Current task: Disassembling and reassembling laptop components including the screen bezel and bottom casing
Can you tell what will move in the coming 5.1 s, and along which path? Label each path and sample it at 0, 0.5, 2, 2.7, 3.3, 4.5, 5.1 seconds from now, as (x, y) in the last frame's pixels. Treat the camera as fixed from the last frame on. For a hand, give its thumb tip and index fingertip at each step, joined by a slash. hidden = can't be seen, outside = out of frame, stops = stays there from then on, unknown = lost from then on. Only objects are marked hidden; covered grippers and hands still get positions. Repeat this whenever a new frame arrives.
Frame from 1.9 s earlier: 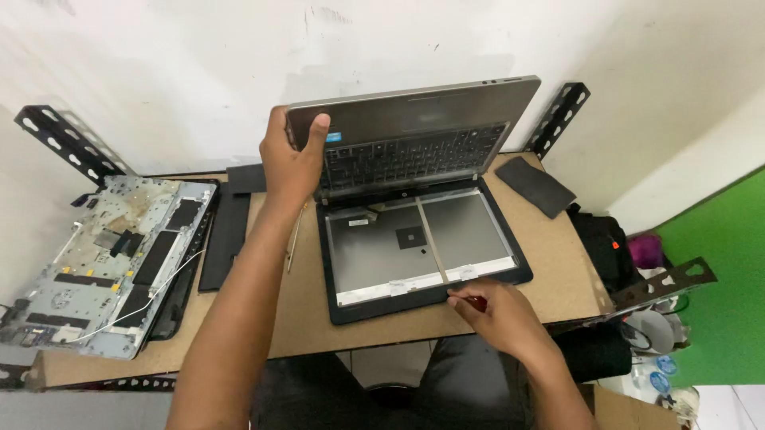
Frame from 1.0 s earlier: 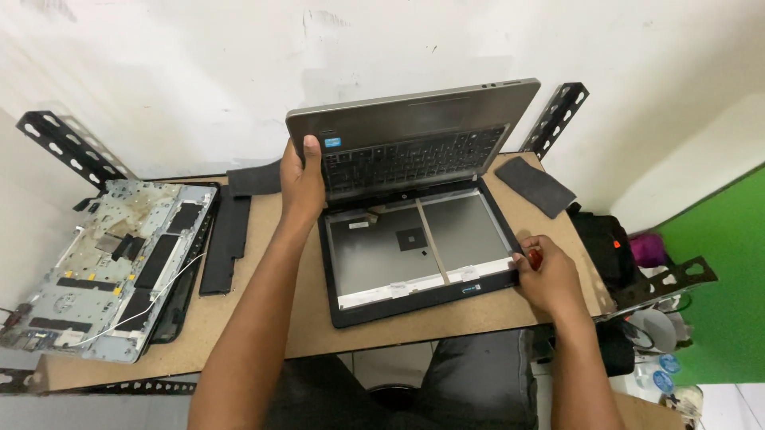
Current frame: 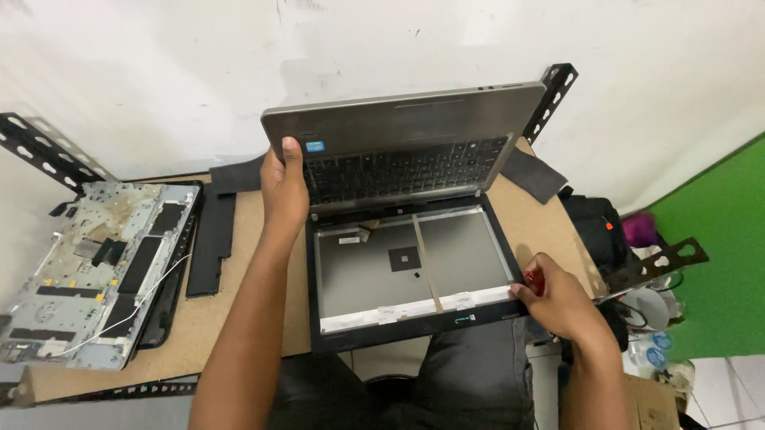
small red screwdriver: (533, 278) (532, 279) (516, 206) (412, 245) (374, 235) (419, 221) (535, 182)
left hand: (288, 138)/(288, 121) (288, 134)/(292, 116) (289, 178)/(293, 153) (293, 179)/(293, 157) stops
right hand: (518, 291)/(526, 283) (516, 292)/(526, 285) (492, 217)/(503, 202) (406, 250)/(405, 239) (370, 239)/(368, 232) (416, 230)/(401, 218) (519, 185)/(515, 173)

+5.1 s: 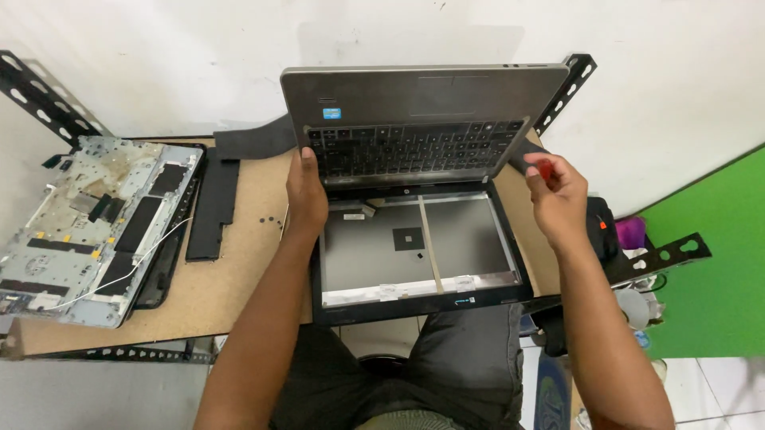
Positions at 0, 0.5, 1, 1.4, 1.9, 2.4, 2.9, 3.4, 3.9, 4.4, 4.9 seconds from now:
small red screwdriver: (545, 171) (549, 155) (549, 149) (540, 157) (533, 159) (527, 160) hidden hidden hidden hidden hidden
left hand: (305, 146)/(306, 129) (301, 156)/(313, 144) (302, 154)/(298, 161) (299, 153)/(303, 162) (296, 153)/(301, 164) (318, 126)/(302, 109) (329, 104)/(304, 82) (330, 100)/(306, 85) (330, 102)/(309, 86) (329, 104)/(313, 94) (327, 108)/(320, 115)
right hand: (528, 172)/(526, 160) (520, 143)/(528, 133) (526, 128)/(537, 124) (528, 131)/(535, 134) (521, 132)/(528, 136) (516, 140)/(520, 132) (515, 139)/(509, 133) (514, 144)/(512, 135) (513, 144)/(511, 135) (519, 143)/(514, 136) (531, 146)/(518, 152)

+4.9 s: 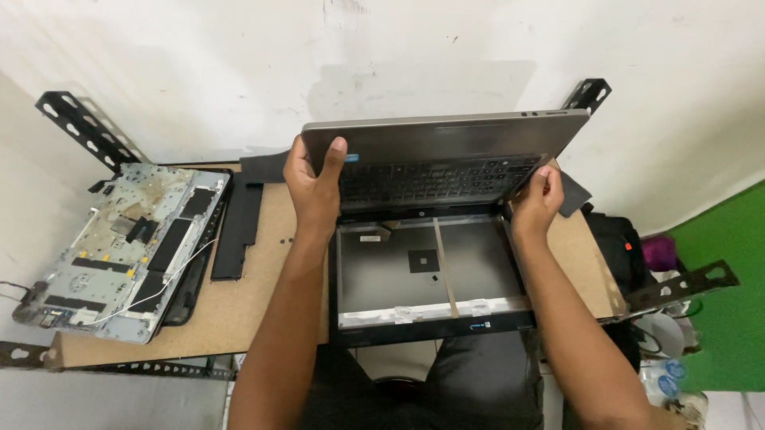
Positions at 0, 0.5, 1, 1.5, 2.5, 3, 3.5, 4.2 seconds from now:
small red screwdriver: hidden (552, 182) (547, 182) (546, 183) (536, 189) stops
left hand: (343, 140)/(337, 146) (331, 160)/(334, 171) (327, 159)/(333, 167) (329, 127)/(333, 150) (328, 109)/(335, 124) (330, 109)/(336, 126) (329, 110)/(337, 128) (330, 112)/(339, 132)
right hand: (545, 170)/(532, 176) (535, 171)/(530, 181) (529, 170)/(521, 181) (531, 172)/(522, 180) (502, 196)/(513, 172) stops

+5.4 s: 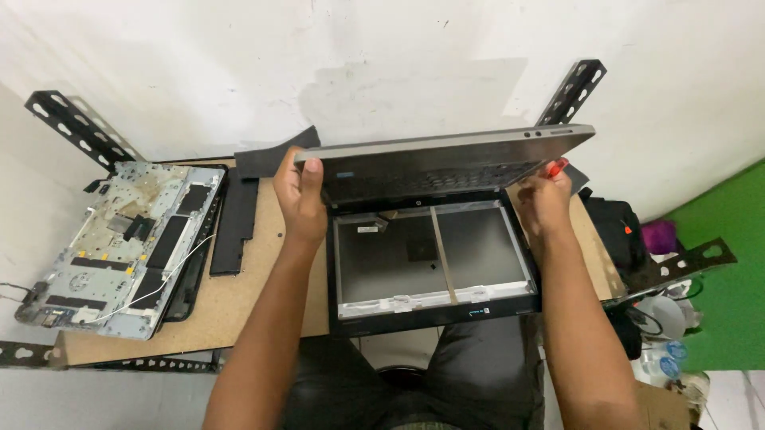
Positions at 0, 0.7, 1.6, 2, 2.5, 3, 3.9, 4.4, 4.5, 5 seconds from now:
grey and black laptop: (430, 217) (437, 239) (438, 251) (434, 253) (430, 255) stops
small red screwdriver: (556, 168) (560, 185) (557, 213) (547, 226) (534, 234) (532, 239) (522, 193) (516, 192) stops
left hand: (310, 156)/(319, 174) (326, 259)/(337, 221) (354, 323)/(331, 249) (358, 337)/(328, 267) (360, 339)/(329, 274) (359, 307)/(337, 261) (381, 232)/(344, 208) (392, 239)/(356, 208) stops
right hand: (521, 185)/(529, 171) (540, 185)/(524, 182) (533, 214)/(524, 205) (521, 225)/(518, 214) (515, 232)/(522, 217) (514, 238)/(520, 216) (495, 205)/(503, 190) (496, 204)/(507, 199) stops

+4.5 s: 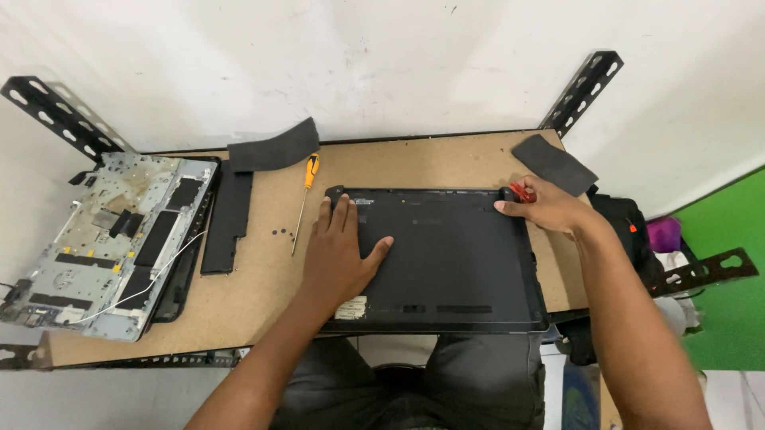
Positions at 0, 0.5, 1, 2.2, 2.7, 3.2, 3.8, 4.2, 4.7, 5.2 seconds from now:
small red screwdriver: (521, 192) (521, 191) (523, 196) (527, 205) (532, 220) (510, 222) (537, 234) (532, 262) (528, 293) (464, 332)
left hand: (392, 240)/(353, 207) (393, 239)/(352, 208) (394, 244)/(353, 209) (395, 244)/(353, 210) (389, 258)/(353, 219) (392, 347)/(364, 273) (368, 280)/(353, 242) (432, 333)/(399, 280) (433, 381)/(433, 316) (339, 321)/(355, 282)
right hand: (499, 206)/(512, 200) (497, 204)/(514, 198) (500, 210)/(518, 204) (496, 218)/(516, 212) (501, 219)/(518, 205) (495, 222)/(505, 229) (511, 233)/(535, 242) (512, 258)/(540, 279) (498, 291)/(529, 311) (432, 332)/(465, 350)

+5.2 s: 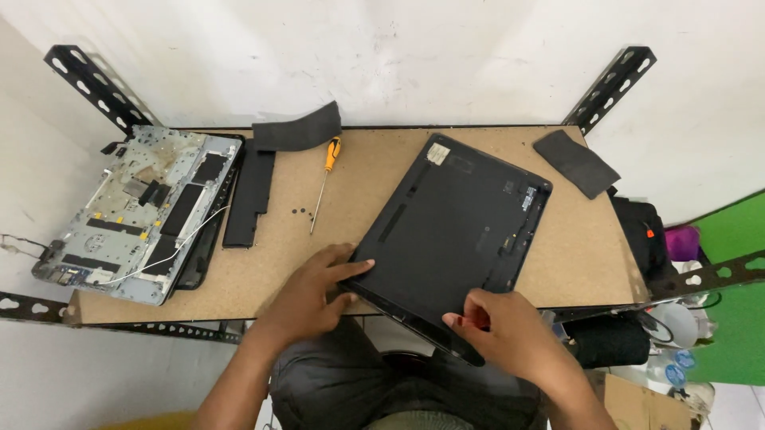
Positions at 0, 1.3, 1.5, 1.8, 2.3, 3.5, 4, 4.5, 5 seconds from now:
grey and black laptop: (452, 239) (459, 223) (459, 224) (458, 222) (457, 222) (453, 220) stops
small red screwdriver: (477, 317) (579, 212) (579, 213) (568, 212) (567, 221) (556, 260) (554, 269) stops
left hand: (354, 299)/(372, 262) (383, 256)/(349, 214) (387, 254)/(350, 214) (392, 255)/(351, 211) (394, 257)/(364, 206) (376, 229)/(363, 222) (373, 226)/(371, 228) (374, 228)/(368, 225) (378, 244)/(373, 223)
right hand: (445, 315)/(478, 334) (552, 233)/(557, 218) (552, 236)/(566, 228) (548, 236)/(554, 218) (545, 236)/(558, 215) (531, 263)/(557, 223) (524, 271)/(558, 237) stops

